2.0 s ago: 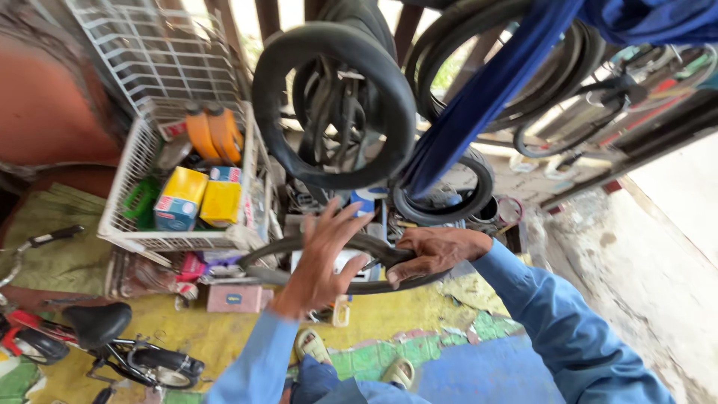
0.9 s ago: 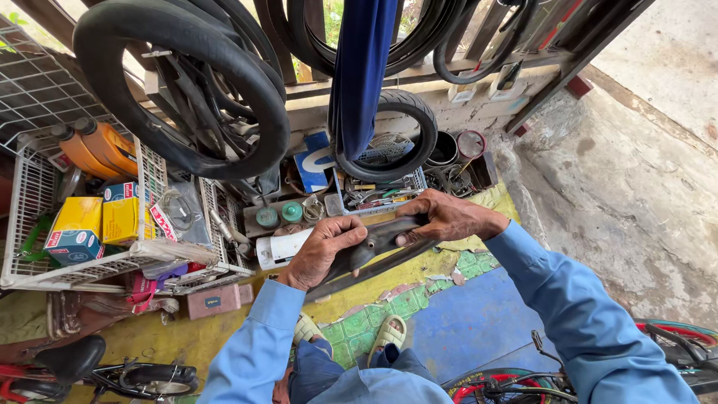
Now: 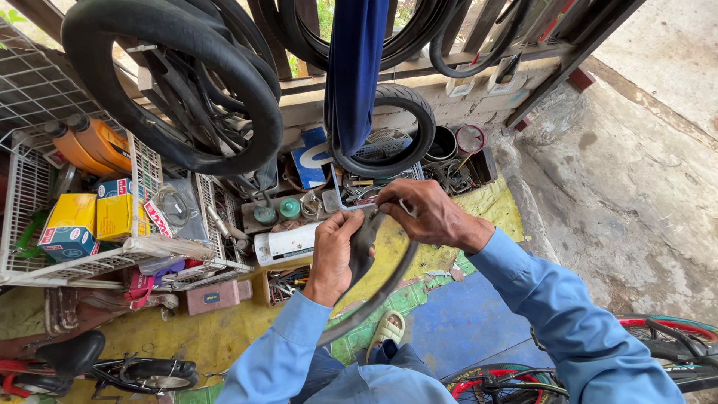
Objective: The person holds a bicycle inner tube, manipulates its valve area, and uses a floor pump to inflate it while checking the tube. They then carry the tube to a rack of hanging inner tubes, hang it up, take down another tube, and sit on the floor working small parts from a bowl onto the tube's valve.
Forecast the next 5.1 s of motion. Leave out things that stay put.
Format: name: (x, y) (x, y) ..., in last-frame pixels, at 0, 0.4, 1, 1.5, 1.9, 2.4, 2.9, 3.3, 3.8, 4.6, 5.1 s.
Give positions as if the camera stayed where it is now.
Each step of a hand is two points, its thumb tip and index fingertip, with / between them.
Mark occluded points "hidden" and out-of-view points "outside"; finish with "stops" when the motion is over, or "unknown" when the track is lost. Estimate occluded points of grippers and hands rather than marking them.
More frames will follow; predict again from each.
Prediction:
black bicycle inner tube: (365, 238) (363, 228) (359, 240) (339, 208) (330, 195) (331, 164) (354, 131) (373, 137) (387, 129) stops
left hand: (359, 211)/(364, 221) (356, 208)/(361, 223) (350, 201)/(355, 212) (324, 178)/(329, 188) (316, 173)/(322, 180) (291, 176)/(301, 185) (320, 188)/(330, 190) (343, 201)/(327, 194) (337, 180)/(315, 158) (343, 187)/(327, 182) (347, 194)/(331, 187)
right hand: (384, 210)/(379, 201) (386, 207)/(383, 202) (382, 202)/(383, 186) (391, 193)/(400, 161) (389, 180)/(402, 148) (416, 172)/(415, 175) (434, 162)/(435, 163) (448, 152)/(449, 140) (479, 134)/(479, 129) (470, 133)/(473, 133) (468, 136)/(471, 133)

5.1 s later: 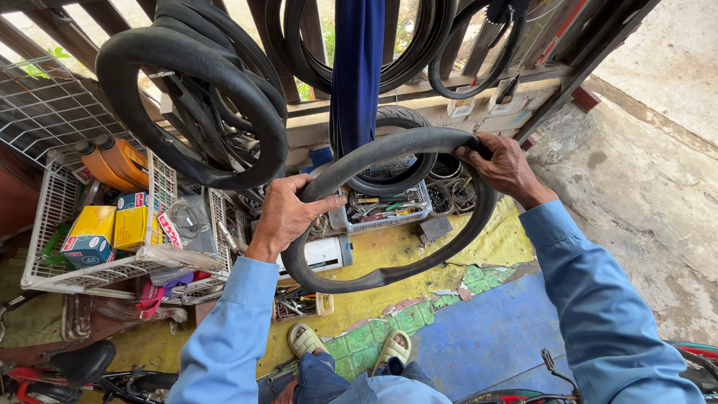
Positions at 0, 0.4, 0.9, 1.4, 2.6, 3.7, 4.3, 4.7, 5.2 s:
black bicycle inner tube: (381, 148) (382, 153) (387, 155) (383, 160) (362, 162) (262, 346) outside outside outside
left hand: (343, 205)/(328, 198) (342, 206)/(331, 199) (327, 184)/(327, 189) (328, 180)/(328, 182) (323, 205)/(326, 207) (263, 315)/(268, 324) (188, 403)/outside outside outside
right hand: (461, 151)/(464, 149) (461, 154)/(465, 153) (459, 171)/(462, 165) (457, 183)/(459, 178) (443, 161)/(446, 164) outside outside outside outside

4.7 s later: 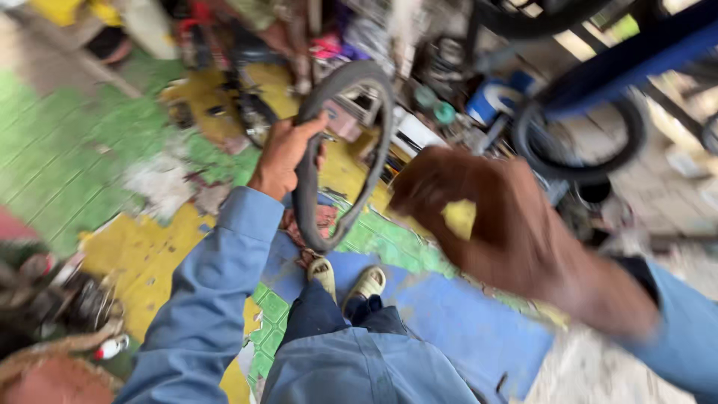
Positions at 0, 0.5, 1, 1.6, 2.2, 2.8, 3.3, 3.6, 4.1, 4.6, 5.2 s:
black bicycle inner tube: (314, 146) (142, 116) outside outside outside outside outside outside outside (59, 277) (104, 279)
left hand: (324, 116)/(322, 130) (144, 130)/(160, 150) outside outside outside outside outside outside outside (48, 274)/(52, 264) (97, 276)/(97, 264)
right hand: (427, 217)/(414, 210) (244, 127)/(228, 95) outside outside outside outside outside outside (36, 103)/(52, 110) outside/(8, 127) (28, 170)/(30, 171)

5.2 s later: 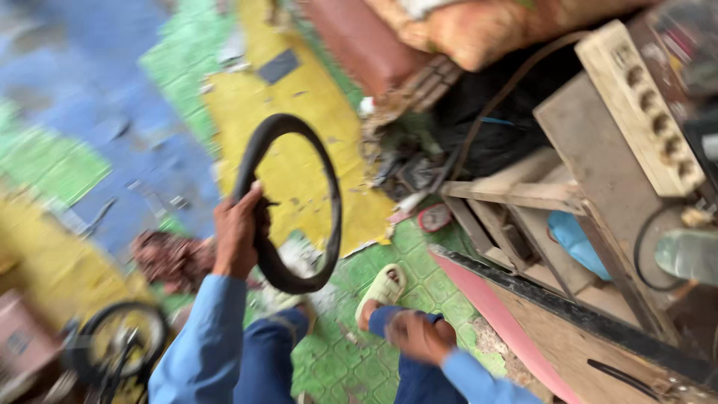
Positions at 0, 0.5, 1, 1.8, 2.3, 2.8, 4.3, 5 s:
black bicycle inner tube: (249, 174) (306, 153) (313, 133) (298, 143) stops
red-rimmed oval lid: (434, 217) (434, 217) (432, 219) (386, 209) (363, 222) stops
left hand: (257, 180)/(259, 197) (312, 159)/(311, 172) (320, 135)/(318, 146) (306, 136)/(304, 146) (307, 140)/(303, 150) stops
right hand: (393, 332)/(395, 331) (418, 208)/(438, 218) (430, 206)/(464, 221) (424, 189)/(432, 199) (427, 224)/(432, 216) (427, 219)/(429, 211) (427, 222)/(430, 215) (430, 226)/(434, 220)

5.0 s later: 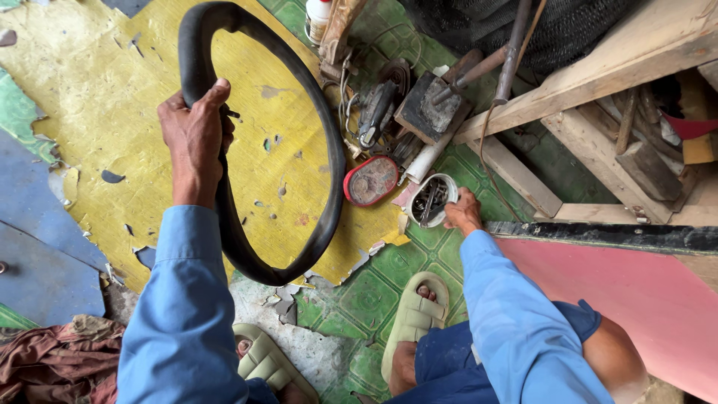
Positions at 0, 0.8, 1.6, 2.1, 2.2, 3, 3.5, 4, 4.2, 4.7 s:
black bicycle inner tube: (200, 84) (217, 99) (245, 111) (247, 114) (249, 117) (249, 119) (249, 120) (250, 120) (244, 124) (253, 115)
white oval container of small parts: (432, 200) (318, 186) (344, 192) stops
left hand: (222, 79)/(219, 101) (118, 18)/(117, 38) (182, 19)/(161, 41) (221, 33)/(209, 31) (222, 37)/(209, 34) (229, 38)/(209, 27) (223, 40)/(203, 30) (226, 45)/(208, 39) (221, 38)/(197, 21) (227, 46)/(214, 42)
right hand: (450, 202)/(451, 192) (336, 178)/(333, 168) (361, 187)/(358, 175) (362, 191)/(355, 187) (363, 187)/(352, 180) (354, 194)/(355, 192) (334, 185)/(339, 179) (332, 179)/(335, 182) (340, 172)/(345, 174) (379, 171)/(370, 169)

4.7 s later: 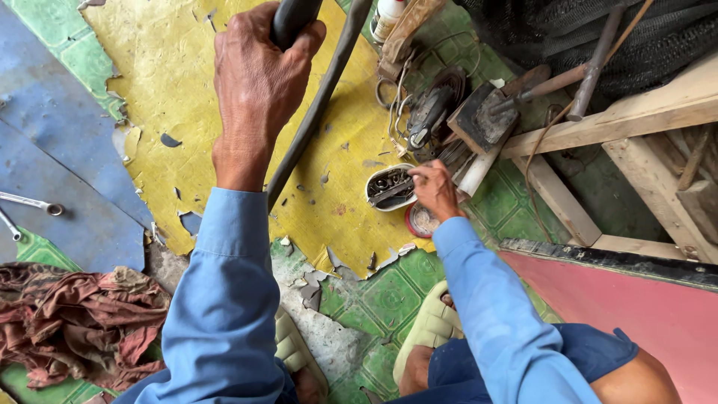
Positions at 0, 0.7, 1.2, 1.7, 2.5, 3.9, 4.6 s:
flat dark metal strip: (390, 193) (390, 193) (390, 193) (390, 193) (390, 193) (383, 184) (449, 196)
left hand: (314, 29)/(300, 24) (320, 25)/(302, 9) (321, 27)/(304, 17) (320, 32)/(304, 26) stops
right hand: (416, 175)/(408, 172) (397, 178)/(399, 165) (411, 177)/(404, 167) (408, 185)/(392, 178) (422, 182)/(413, 179) (401, 180)/(397, 174) (453, 175)/(450, 175)

